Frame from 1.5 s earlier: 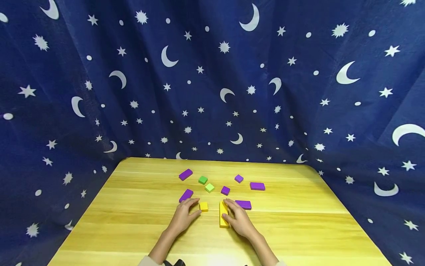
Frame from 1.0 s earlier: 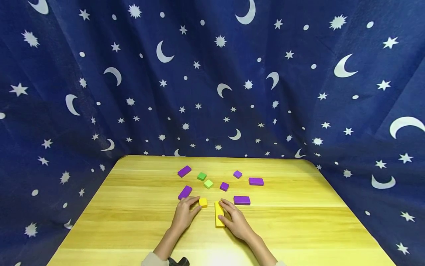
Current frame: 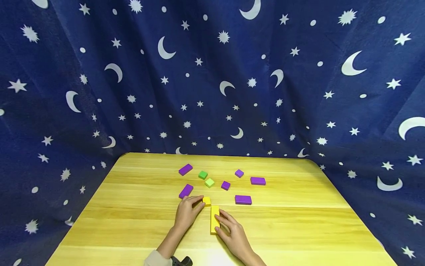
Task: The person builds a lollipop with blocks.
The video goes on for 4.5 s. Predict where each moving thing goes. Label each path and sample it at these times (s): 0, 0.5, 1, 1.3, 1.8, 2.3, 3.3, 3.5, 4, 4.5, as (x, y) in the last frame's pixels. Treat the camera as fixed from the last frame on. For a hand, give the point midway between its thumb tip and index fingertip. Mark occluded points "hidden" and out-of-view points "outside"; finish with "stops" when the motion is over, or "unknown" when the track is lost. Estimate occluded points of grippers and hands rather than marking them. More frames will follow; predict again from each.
purple rectangular block: (186, 191) (186, 191) (186, 191) (186, 191) (186, 191) (186, 191) (187, 190) (195, 193) (209, 197) (212, 198)
left hand: (208, 202) (214, 201) (215, 202) (215, 202) (215, 203) (211, 198) (190, 194) (196, 195) (209, 198) (210, 199)
right hand: (219, 225) (218, 225) (218, 225) (218, 225) (217, 226) (220, 221) (219, 215) stops

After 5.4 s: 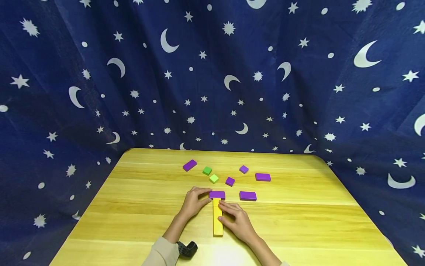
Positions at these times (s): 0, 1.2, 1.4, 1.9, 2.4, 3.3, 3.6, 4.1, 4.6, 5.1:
light green square block: (214, 178) (214, 178) (215, 178) (210, 185) (213, 186) stops
green square block: (207, 171) (207, 171) (207, 171) (207, 171) (207, 171) (207, 171) (207, 171) (207, 171) (208, 171) (219, 180)
left hand: (216, 197) (217, 181) (218, 182) (212, 186) (214, 186) (215, 186) (216, 187) (205, 173) (212, 173) (222, 181)

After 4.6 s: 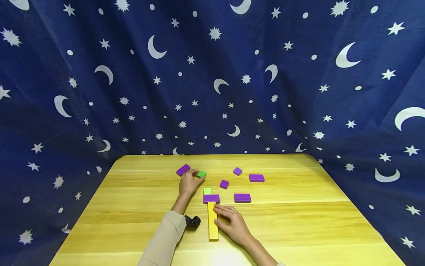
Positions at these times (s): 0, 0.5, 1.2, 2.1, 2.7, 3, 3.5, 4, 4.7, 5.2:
green square block: (201, 174) (212, 183) (216, 191) stops
purple rectangular block: (183, 169) (183, 169) (183, 169) (183, 169) (184, 170) (187, 179) (189, 189) (191, 189) (199, 189) (199, 189)
left hand: (205, 176) (215, 184) (219, 192) (208, 178) (185, 174) (189, 184) (189, 190) (194, 190) (201, 190) (201, 190)

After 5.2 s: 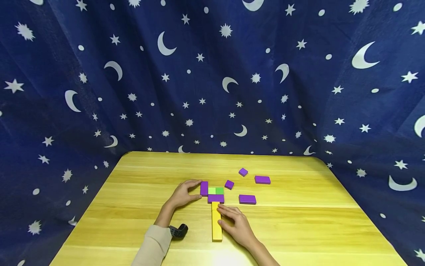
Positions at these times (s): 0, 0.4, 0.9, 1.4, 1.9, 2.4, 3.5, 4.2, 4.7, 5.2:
dark purple square block: (229, 185) (229, 185) (229, 185) (229, 185) (229, 184) (229, 185) (212, 184) stops

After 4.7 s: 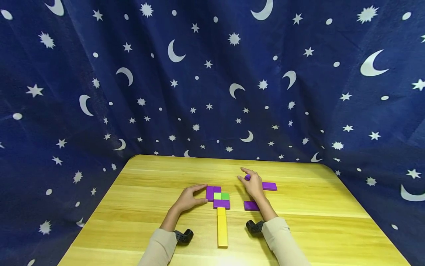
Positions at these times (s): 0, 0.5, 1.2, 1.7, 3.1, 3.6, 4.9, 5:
light purple square block: (248, 177) (249, 178) (239, 177) (227, 187) (225, 190) stops
right hand: (245, 174) (256, 178) (246, 178) (232, 188) (231, 188) (254, 191) (265, 203) (265, 199)

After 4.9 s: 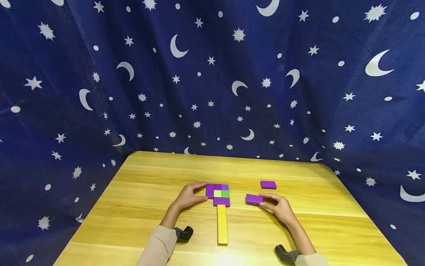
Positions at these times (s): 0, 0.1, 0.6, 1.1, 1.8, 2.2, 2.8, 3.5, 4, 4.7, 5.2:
purple rectangular block: (254, 199) (255, 196) (239, 174) (222, 175) (221, 181) stops
purple rectangular block: (268, 185) (268, 185) (268, 185) (268, 185) (268, 185) (268, 185) (268, 185) (268, 185) (269, 185) (269, 185) (259, 189)
right hand: (266, 201) (266, 198) (248, 176) (231, 175) (230, 182) (229, 181) (229, 182) (232, 180) (261, 178) (279, 186) (269, 193)

